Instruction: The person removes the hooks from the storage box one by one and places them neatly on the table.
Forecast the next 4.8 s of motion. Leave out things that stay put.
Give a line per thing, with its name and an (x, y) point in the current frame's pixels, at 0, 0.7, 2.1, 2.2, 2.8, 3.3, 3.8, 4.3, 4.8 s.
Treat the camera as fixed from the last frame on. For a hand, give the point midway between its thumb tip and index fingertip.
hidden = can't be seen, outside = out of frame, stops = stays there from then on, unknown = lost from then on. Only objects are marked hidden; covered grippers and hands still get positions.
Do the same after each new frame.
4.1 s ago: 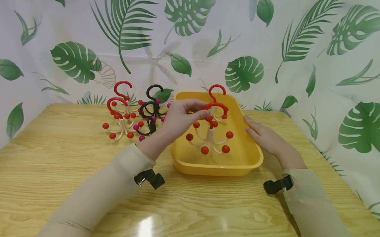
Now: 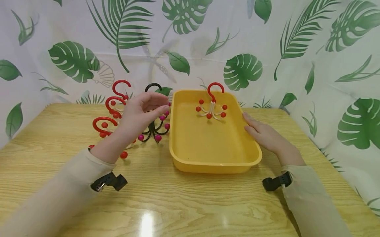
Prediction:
red and white multi-prong hook: (212, 105) (212, 105) (212, 105) (213, 106) (218, 111) (223, 114) (171, 125) (144, 136) (146, 140)
left hand: (176, 105) (204, 96) (216, 94) (218, 95) (224, 98) (227, 98) (171, 111) (147, 122) (149, 127)

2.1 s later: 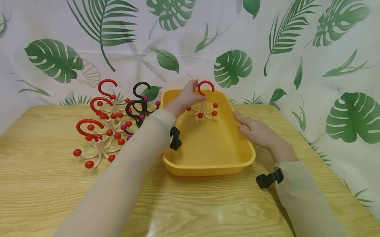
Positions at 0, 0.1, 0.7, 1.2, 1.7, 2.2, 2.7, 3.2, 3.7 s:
red and white multi-prong hook: (203, 104) (203, 104) (209, 109) (211, 112) (157, 126) (131, 137) (134, 142) stops
left hand: (207, 92) (208, 93) (214, 95) (216, 96) (158, 111) (134, 123) (137, 128) (137, 128) (133, 128)

